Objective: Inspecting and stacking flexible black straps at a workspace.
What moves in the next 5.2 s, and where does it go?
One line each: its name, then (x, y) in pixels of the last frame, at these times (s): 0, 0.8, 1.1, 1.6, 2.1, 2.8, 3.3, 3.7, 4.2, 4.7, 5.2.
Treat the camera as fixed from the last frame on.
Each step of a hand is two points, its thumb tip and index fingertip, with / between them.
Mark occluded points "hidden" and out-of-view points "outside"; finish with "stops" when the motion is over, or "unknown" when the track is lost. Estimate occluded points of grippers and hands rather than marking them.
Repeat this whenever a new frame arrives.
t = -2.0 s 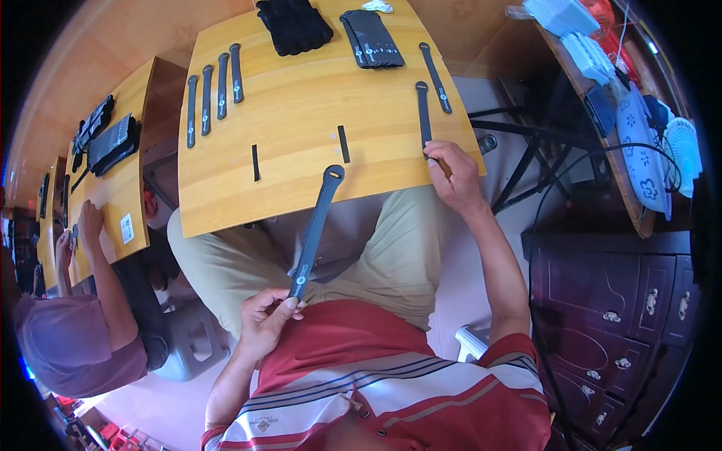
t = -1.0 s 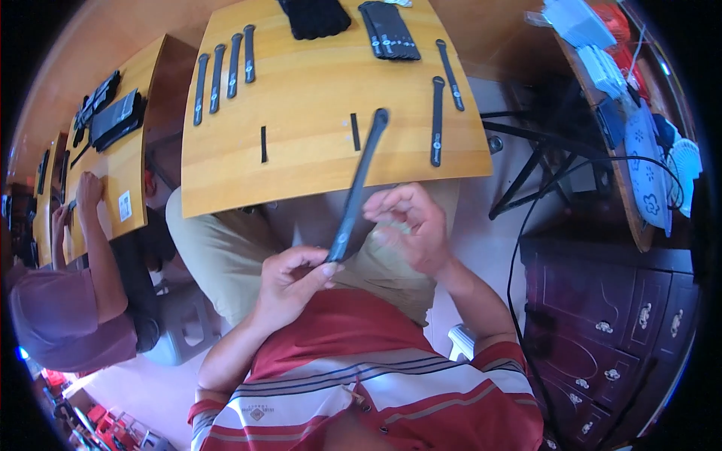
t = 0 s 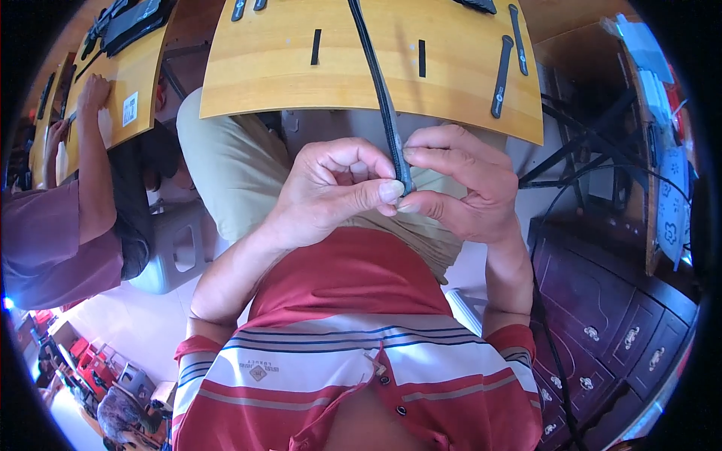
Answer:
stack of black straps: (381, 92) (351, 101) (356, 104) (353, 112) (349, 114) (392, 115) (395, 111) (373, 124) (350, 140) (359, 129) (387, 147)
left hand: (390, 186)/(391, 181) (387, 194)/(383, 186) (383, 199)/(379, 190) (378, 199)/(372, 192) (373, 204)/(368, 195) (373, 211)/(376, 181) (364, 203)/(358, 195) (367, 199)/(357, 189) (367, 203)/(355, 197) (377, 226)/(358, 210) (373, 236)/(365, 232)
right hand: (403, 207)/(409, 157) (398, 201)/(398, 179) (402, 202)/(400, 183) (398, 205)/(394, 187) (398, 203)/(393, 194) (391, 211)/(398, 208) (387, 205)/(390, 194) (386, 200)/(385, 179) (382, 192)/(385, 181) (375, 210)/(384, 205) (419, 176)/(421, 170)

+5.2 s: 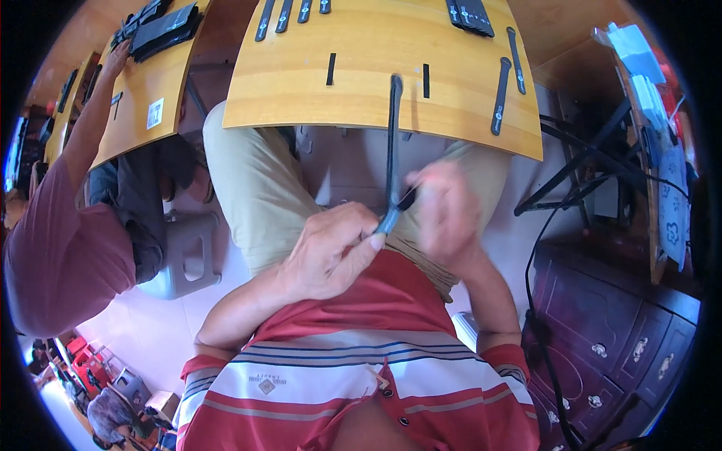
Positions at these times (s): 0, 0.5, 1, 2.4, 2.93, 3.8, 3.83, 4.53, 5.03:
stack of black straps: (393, 158) (436, 184) (376, 168) (370, 145) (381, 109) (342, 124) (342, 125) (342, 133) (340, 146)
black strap with logo: (404, 203) (480, 151) (632, 115) (469, 75) stops
left hand: (379, 240)/(372, 236) (374, 256)/(368, 251) (341, 249)/(336, 245) (345, 225)/(342, 224) (366, 215)/(359, 204) (359, 214)/(357, 211) (358, 214)/(357, 211) (359, 220)/(356, 215) (359, 229)/(357, 225)
right hand: (421, 184)/(423, 178) (550, 96)/(532, 96) (640, 116)/(637, 109) (436, 134)/(438, 125) (378, 183)/(389, 166) (364, 229)/(371, 198) (364, 229)/(370, 199) (370, 224)/(371, 212) (370, 233)/(369, 220)

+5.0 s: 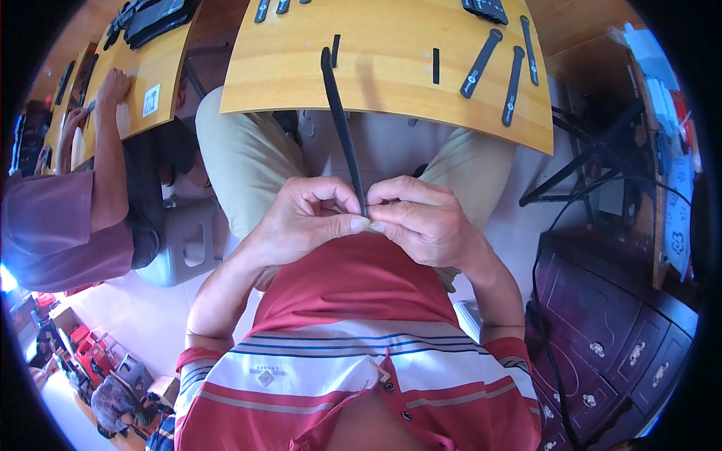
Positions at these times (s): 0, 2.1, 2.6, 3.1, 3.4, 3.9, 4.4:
stack of black straps: (344, 133) (385, 119) (425, 115) (421, 119) (396, 107) (386, 92) (360, 99)
left hand: (362, 221)/(361, 217) (367, 215)/(362, 195) (371, 200)/(381, 178) (368, 193)/(374, 182) (371, 191)/(375, 179) (375, 196)/(382, 180) (371, 195)/(366, 188)
right hand: (374, 226)/(374, 213) (380, 210)/(380, 197) (386, 199)/(389, 187) (382, 200)/(394, 186) (379, 187)/(394, 167) (377, 184)/(388, 176) (365, 203)/(379, 167)

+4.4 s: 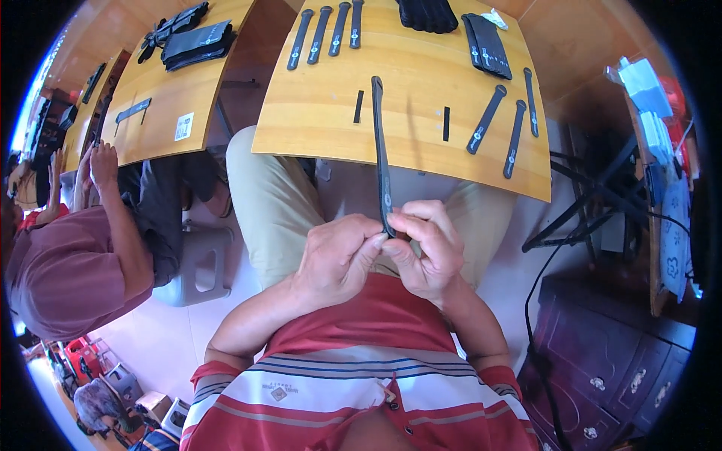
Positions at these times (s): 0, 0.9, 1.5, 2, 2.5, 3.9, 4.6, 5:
stack of black straps: (381, 158) (321, 197) (318, 185) (329, 178) (358, 163) (313, 214) (307, 218) (308, 219)
black strap with logo: hidden (499, 12) (399, 74) stops
left hand: (385, 240)/(381, 235) (300, 277)/(301, 281) (303, 260)/(307, 262) (312, 254)/(315, 255) (344, 259)/(346, 258) (345, 285)/(344, 278) stops
right hand: (381, 247)/(394, 218) (511, 28)/(511, 26) (402, 116)/(406, 116) (395, 117)/(405, 108) (351, 215)/(369, 201) (358, 293)/(359, 278) stops

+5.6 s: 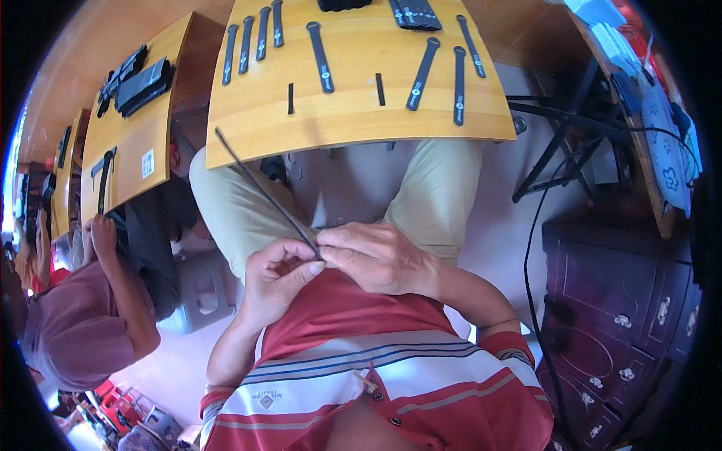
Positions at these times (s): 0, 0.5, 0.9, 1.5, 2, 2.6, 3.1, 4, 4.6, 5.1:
stack of black straps: (269, 196) (264, 188) (259, 184) (274, 166) (269, 186) (263, 196) (263, 200) (265, 203) stops
left hand: (317, 266)/(312, 257) (322, 257)/(317, 246) (321, 249)/(316, 238) (321, 242)/(316, 232) (317, 248)/(314, 239) (316, 252)/(311, 245) (313, 256)/(309, 249) (313, 257)/(312, 251) stops
right hand: (336, 262)/(328, 250) (339, 255)/(333, 242) (336, 246)/(332, 233) (330, 236)/(329, 227) (329, 244)/(326, 230) (328, 248)/(321, 236) (325, 253)/(318, 243) stops

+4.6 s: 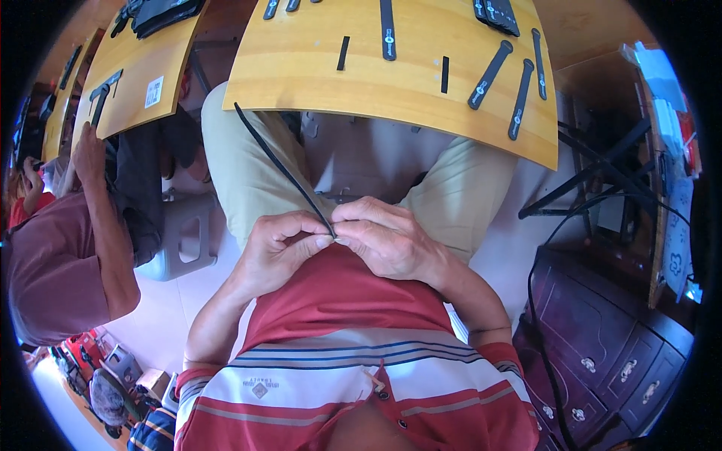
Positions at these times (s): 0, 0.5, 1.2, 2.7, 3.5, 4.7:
stack of black straps: (284, 169) (287, 170) (291, 173) (281, 171) (290, 164) (269, 175)
left hand: (327, 242)/(328, 235) (328, 238)/(331, 235) (329, 239)/(334, 237) (325, 234)/(316, 226) (291, 237)/(297, 221) (297, 241)/(297, 226)
right hand: (342, 238)/(340, 229) (344, 238)/(342, 229) (344, 238)/(345, 227) (336, 231)/(330, 222) (299, 234)/(299, 223) (307, 230)/(299, 219)

